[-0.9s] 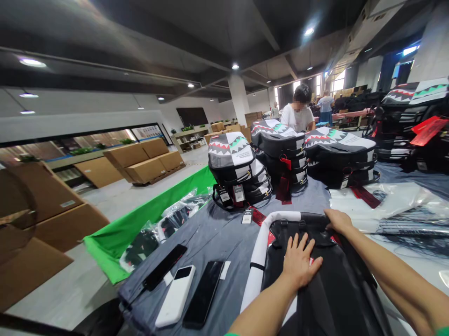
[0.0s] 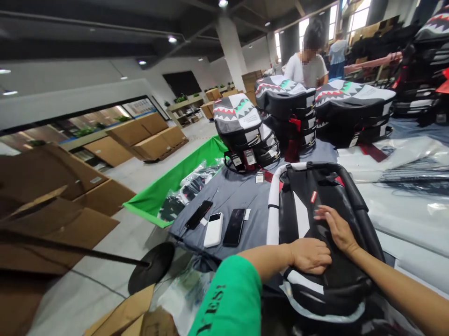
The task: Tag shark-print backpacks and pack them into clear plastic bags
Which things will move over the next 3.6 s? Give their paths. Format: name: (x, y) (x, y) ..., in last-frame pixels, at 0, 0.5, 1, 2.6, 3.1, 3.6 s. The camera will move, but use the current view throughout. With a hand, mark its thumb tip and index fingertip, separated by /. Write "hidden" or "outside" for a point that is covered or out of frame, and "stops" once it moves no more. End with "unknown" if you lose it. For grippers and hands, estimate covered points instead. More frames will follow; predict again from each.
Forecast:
shark-print backpack: (323, 233) (315, 227) (308, 221) (319, 224) (308, 232) (321, 235)
clear plastic bag: hidden hidden hidden outside (400, 212) (371, 235)

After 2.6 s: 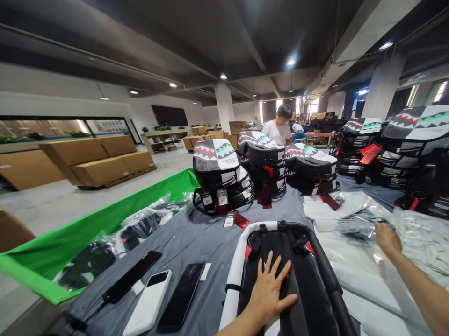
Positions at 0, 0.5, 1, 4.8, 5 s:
shark-print backpack: (288, 285) (275, 298) (288, 302) hidden (285, 285)
clear plastic bag: (414, 241) (353, 268) (335, 299) hidden (286, 300)
left hand: (296, 301)/(290, 262) (296, 300)/(290, 265) (257, 325)/outside unknown
right hand: (369, 219)/(373, 230) (289, 251)/(289, 258) outside unknown

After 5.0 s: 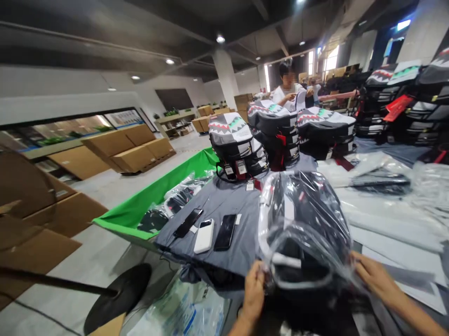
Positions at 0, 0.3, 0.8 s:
shark-print backpack: (303, 229) (299, 214) (299, 214)
left hand: (262, 276)/(263, 280) (261, 272)/(269, 276) (338, 280)/(326, 282)
right hand: (358, 272)/(356, 277) (378, 262)/(374, 268) (355, 282)/(351, 281)

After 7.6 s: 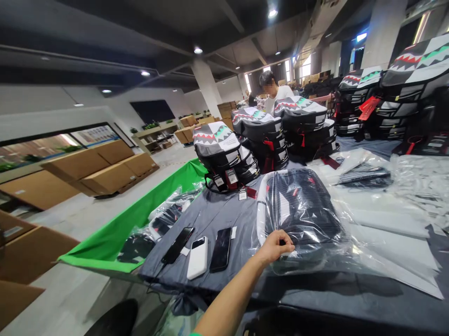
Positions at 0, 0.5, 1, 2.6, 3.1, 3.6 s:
left hand: (298, 248)/(289, 250) (298, 247)/(289, 249) (298, 247)/(289, 248) (270, 244)/(269, 249) stops

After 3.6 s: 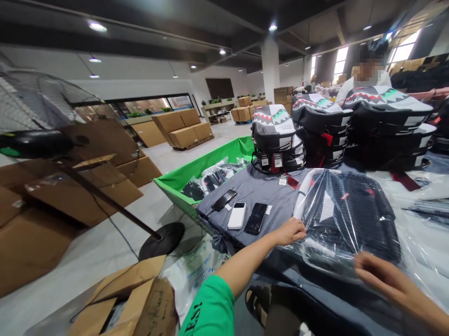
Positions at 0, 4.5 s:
shark-print backpack: (273, 123) (355, 228)
left hand: (304, 236)/(302, 239) (286, 211)/(288, 209)
right hand: (352, 264)/(357, 276) (352, 324)/(343, 322)

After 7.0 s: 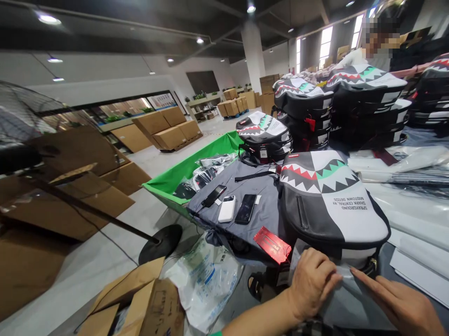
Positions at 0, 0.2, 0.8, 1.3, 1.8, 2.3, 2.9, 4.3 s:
shark-print backpack: (331, 201) (331, 201) (331, 201) (331, 201) (331, 201) (331, 205) (335, 188) (329, 199)
translucent wrapping sheet: (337, 285) (340, 288) (358, 277) (342, 285) (340, 283) (340, 276) (353, 231) (343, 263)
left hand: (342, 279)/(336, 272) (340, 284)/(332, 271) (335, 277)/(331, 280) (331, 280)/(326, 281) (331, 286)/(320, 278) (318, 279)/(313, 271) (327, 216)/(316, 222) (329, 271)/(319, 250)

